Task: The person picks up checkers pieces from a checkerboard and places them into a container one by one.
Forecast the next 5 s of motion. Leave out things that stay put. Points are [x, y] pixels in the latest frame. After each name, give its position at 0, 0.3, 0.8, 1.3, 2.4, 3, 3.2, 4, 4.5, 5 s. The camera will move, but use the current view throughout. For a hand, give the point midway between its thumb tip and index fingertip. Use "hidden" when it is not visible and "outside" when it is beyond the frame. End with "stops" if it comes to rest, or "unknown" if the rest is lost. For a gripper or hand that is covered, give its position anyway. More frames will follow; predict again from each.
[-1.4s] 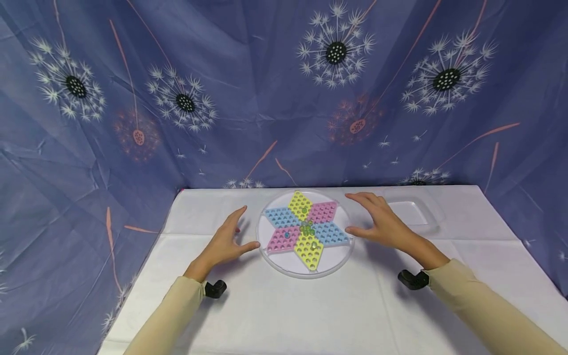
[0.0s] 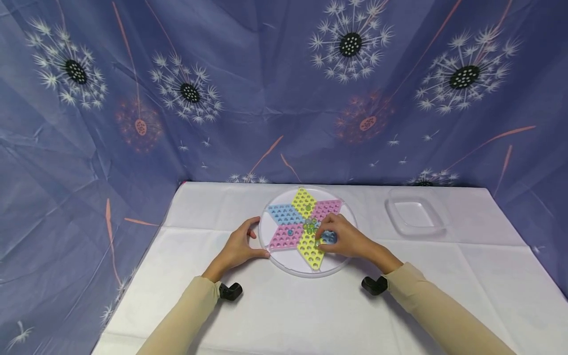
clear white glass marble: [318, 243] [318, 242] [318, 242] [318, 238] [324, 197] [333, 195] [342, 194] [387, 192] [403, 193] [404, 200]
right hand: [322, 246] [323, 246] [323, 246] [323, 241] [329, 201] [338, 198] [347, 197] [392, 193] [408, 195] [409, 200]

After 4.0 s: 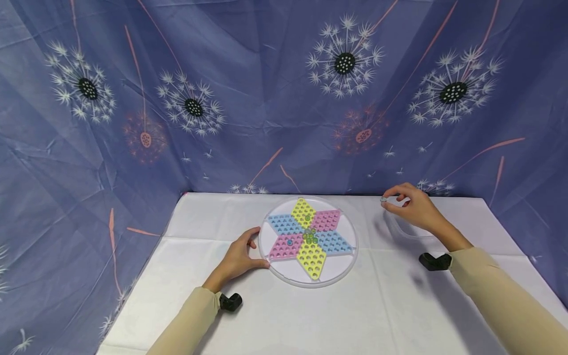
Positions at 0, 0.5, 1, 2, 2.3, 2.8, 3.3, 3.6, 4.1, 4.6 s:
clear white glass marble: [383, 200] [399, 202] [400, 208] [400, 213] [400, 225] stops
right hand: [388, 202] [403, 203] [405, 209] [404, 213] [405, 207] [405, 207] [405, 200] [399, 194] [378, 189] [355, 190]

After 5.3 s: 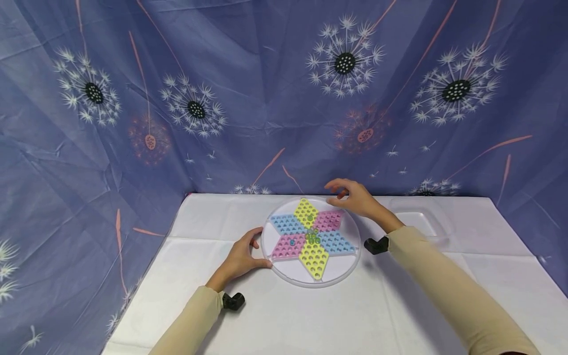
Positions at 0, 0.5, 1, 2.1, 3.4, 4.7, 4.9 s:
green glass marble: [310, 218] [310, 218] [310, 218] [310, 218] [308, 199] [354, 193] [373, 195]
right hand: [331, 195] [317, 205] [314, 215] [315, 220] [313, 203] [359, 195] [377, 197]

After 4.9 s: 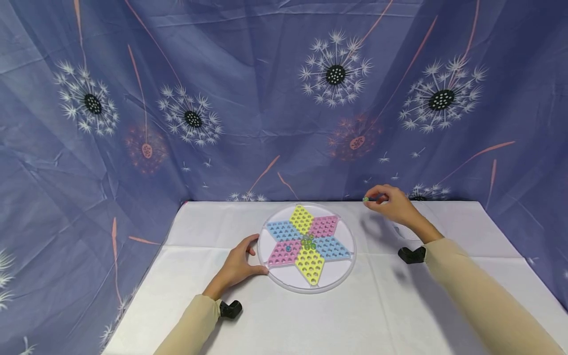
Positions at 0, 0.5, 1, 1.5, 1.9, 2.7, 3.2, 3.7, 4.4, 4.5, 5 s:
green glass marble: [366, 199] [399, 206] [403, 209] [398, 213] [398, 213] [399, 230] stops
right hand: [370, 202] [402, 207] [407, 210] [403, 214] [402, 213] [402, 211] [404, 206] [400, 199] [366, 194] [360, 195] [332, 207]

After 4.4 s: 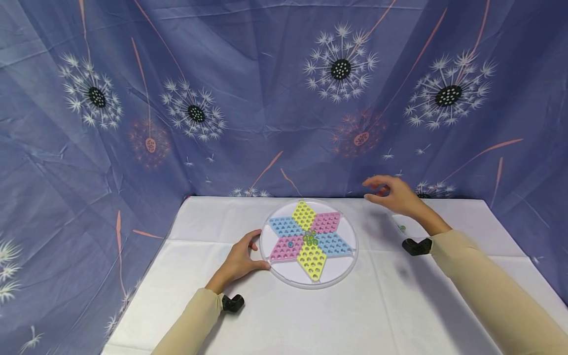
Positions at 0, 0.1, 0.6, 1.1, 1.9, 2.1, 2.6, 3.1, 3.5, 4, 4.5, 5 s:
yellow-green glass marble: [311, 233] [311, 233] [311, 233] [311, 233] [312, 231] [312, 231] [312, 232] [312, 231] [312, 231] [312, 217] [310, 206] [309, 206]
right hand: [370, 192] [364, 192] [335, 204] [324, 214] [318, 232] [318, 233] [318, 234] [319, 234] [319, 233] [317, 220] [314, 210] [314, 209]

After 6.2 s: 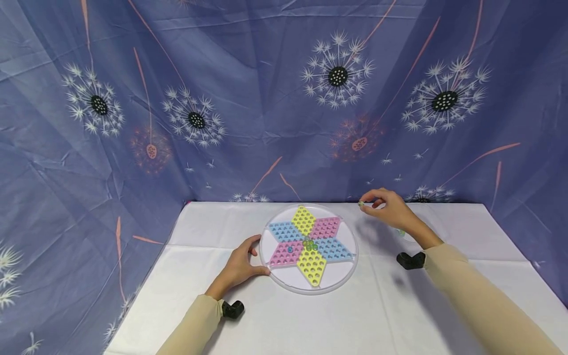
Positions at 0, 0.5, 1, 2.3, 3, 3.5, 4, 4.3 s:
yellow-green glass marble: [361, 204] [402, 206] [410, 207] [401, 215] [405, 232] stops
right hand: [367, 206] [406, 207] [415, 208] [404, 217] [404, 212] [403, 212] [394, 209] [385, 208]

